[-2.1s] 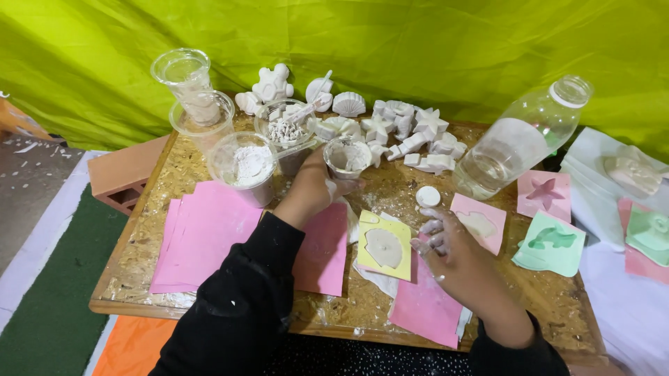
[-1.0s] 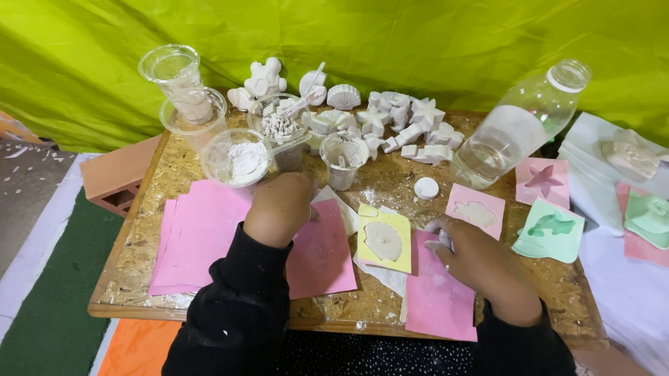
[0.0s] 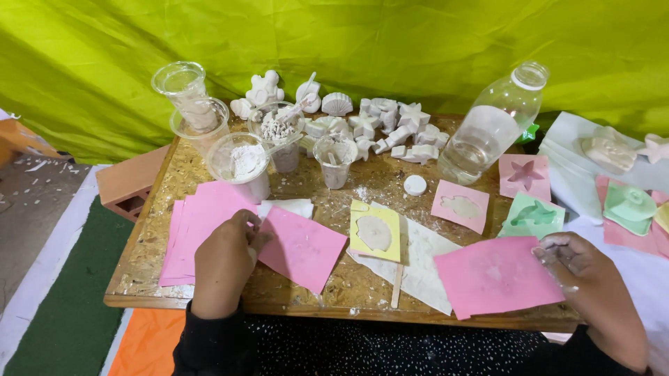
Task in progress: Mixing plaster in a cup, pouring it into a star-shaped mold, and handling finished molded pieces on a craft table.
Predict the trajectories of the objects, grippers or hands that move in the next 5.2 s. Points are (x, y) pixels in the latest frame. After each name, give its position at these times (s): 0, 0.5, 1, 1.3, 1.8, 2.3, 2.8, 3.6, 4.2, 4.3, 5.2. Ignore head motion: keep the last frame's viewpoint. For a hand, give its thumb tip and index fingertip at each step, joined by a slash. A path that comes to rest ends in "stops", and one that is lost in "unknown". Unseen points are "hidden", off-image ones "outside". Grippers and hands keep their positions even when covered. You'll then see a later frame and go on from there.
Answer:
pink paper sheet: (498, 276) (496, 231) (390, 218) (368, 204) (382, 215) (484, 250) (474, 212) (452, 218) (517, 193) (528, 196) outside
pink paper sheet: (299, 248) (284, 242) stops
pink silicone fish mold: (460, 206) (460, 206) (460, 206) (461, 202) (456, 222) (462, 221) (462, 221) (475, 219) (483, 218) (490, 221) outside
left hand: (266, 235)/(254, 228) (346, 239)/(334, 208) (360, 227)/(359, 232) (340, 219)/(335, 209) (351, 231)/(348, 227) (429, 262)/(435, 263) (453, 309)/(453, 303) (445, 306)/(444, 302) (449, 299)/(452, 300) (454, 296)/(456, 305) (449, 278)/(448, 296)
right hand: (541, 256)/(538, 251) (538, 235)/(560, 244) (488, 223)/(494, 209) (470, 230)/(470, 221) (449, 257)/(454, 253) (511, 315)/(480, 241) (469, 241)/(469, 231) (477, 262)/(442, 222) (499, 224)/(486, 216) (508, 220)/(492, 213) outside

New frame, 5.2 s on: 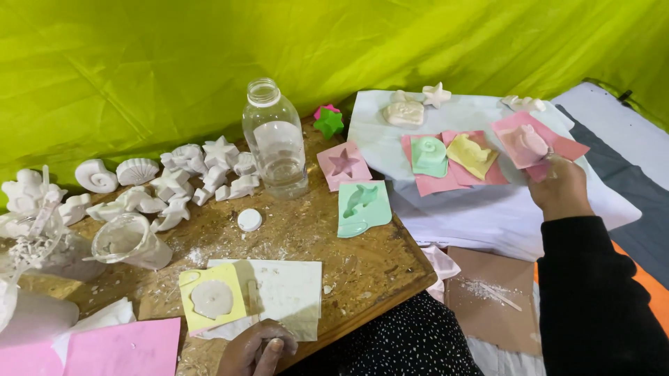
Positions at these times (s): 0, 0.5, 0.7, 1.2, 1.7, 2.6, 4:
pink paper sheet: (539, 142) (519, 149) (494, 190) (494, 190) hidden hidden hidden
pink silicone fish mold: (523, 143) (513, 147) (509, 151) (509, 151) hidden hidden hidden
yellow silicone shell mold: (212, 298) (212, 298) (212, 298) (212, 298) (212, 298) (210, 314) (203, 325)
left hand: (277, 336)/(294, 346) (284, 332)/(299, 341) (279, 338)/(292, 348) (235, 337)/(242, 333) (117, 332)/(92, 321) (175, 314)/(181, 291) (168, 337)/(156, 345)
right hand: (529, 170)/(538, 163) (517, 167)/(524, 156) (535, 154)/(571, 149) (366, 249)/(373, 222) (288, 274)/(294, 273) (246, 300)/(257, 301) (245, 297)/(258, 297)

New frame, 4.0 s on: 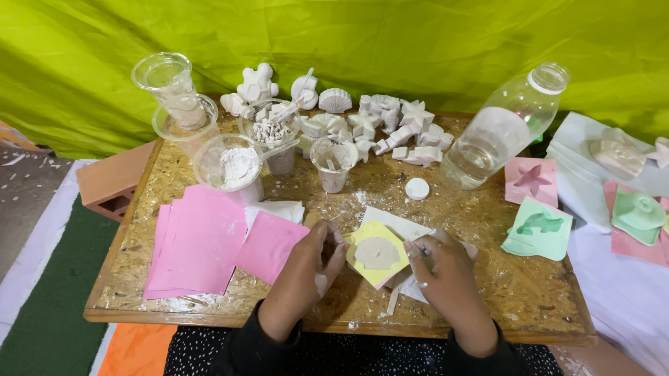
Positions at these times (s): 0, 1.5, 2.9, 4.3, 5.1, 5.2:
pink paper sheet: (270, 247) (270, 247) (270, 247) (296, 254) (267, 253) (267, 251)
left hand: (347, 248)/(336, 249) (342, 252)/(332, 259) (346, 248)/(326, 260) (280, 264)/(251, 224) (237, 244)/(239, 219) (237, 236)/(237, 226)
right hand: (408, 249)/(406, 255) (414, 250)/(415, 250) (412, 246)/(415, 248) (426, 236)/(424, 240) (420, 241)/(425, 238) (420, 245)/(422, 239)

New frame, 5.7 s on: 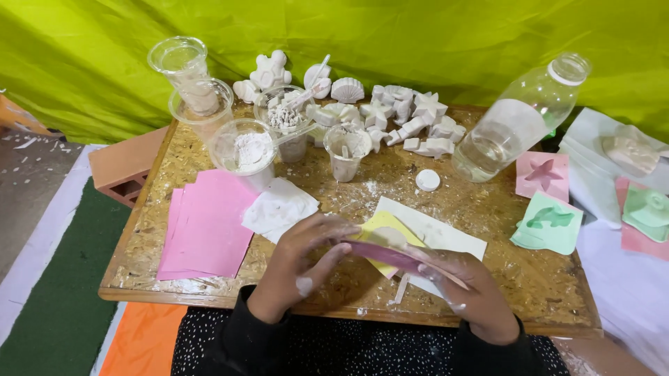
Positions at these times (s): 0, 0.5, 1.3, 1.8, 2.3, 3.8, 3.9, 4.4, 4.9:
pink paper sheet: (402, 261) (479, 214) (423, 330) (485, 231) (447, 352) (473, 204) (448, 290) (460, 232) (462, 215)
left hand: (348, 248)/(358, 229) (349, 238)/(348, 222) (351, 239)/(349, 231) (350, 239)/(349, 235) (360, 228)/(357, 223) (355, 145)/(354, 151) (356, 143)/(353, 147) (339, 132)/(338, 132) (352, 131)/(349, 132)
right hand: (426, 272)/(408, 251) (488, 254)/(491, 207) (490, 325)/(449, 296) (491, 283)/(488, 237) (463, 356)/(449, 320) (498, 246)/(494, 224) (509, 314)/(467, 274) (478, 257)/(470, 230) (529, 258)/(497, 270)

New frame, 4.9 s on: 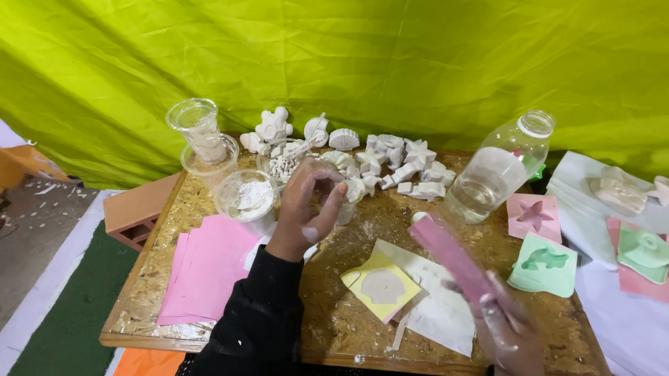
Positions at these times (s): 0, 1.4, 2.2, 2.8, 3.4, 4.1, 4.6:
pink paper sheet: (453, 259) (464, 338) (450, 267) (418, 349) (450, 260) (468, 292) (440, 294)
left hand: (342, 184)/(340, 185) (387, 241)/(383, 240) (365, 268)/(362, 265) (373, 262)/(368, 262) stops
right hand: (522, 302)/(491, 315) (497, 345)/(477, 320) (490, 312)/(465, 280) (482, 356)/(422, 323) (475, 301)/(463, 278) (492, 326)/(477, 312) (476, 325)/(464, 286)

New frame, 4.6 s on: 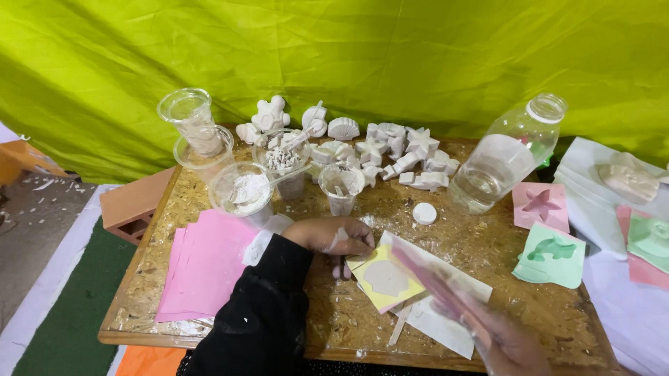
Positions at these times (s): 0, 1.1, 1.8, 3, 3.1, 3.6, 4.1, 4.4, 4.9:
pink paper sheet: (439, 290) (468, 257) (404, 329) (407, 314) (407, 312) (469, 255) (432, 293) (484, 249) (446, 345)
right hand: (476, 323)/(464, 282) (482, 305)/(478, 268) (454, 338)/(437, 318) (436, 352)/(391, 330) (449, 336)/(415, 317) (433, 318)/(431, 304) (497, 304)/(501, 278) (501, 306)/(494, 324) (480, 310)/(455, 273)

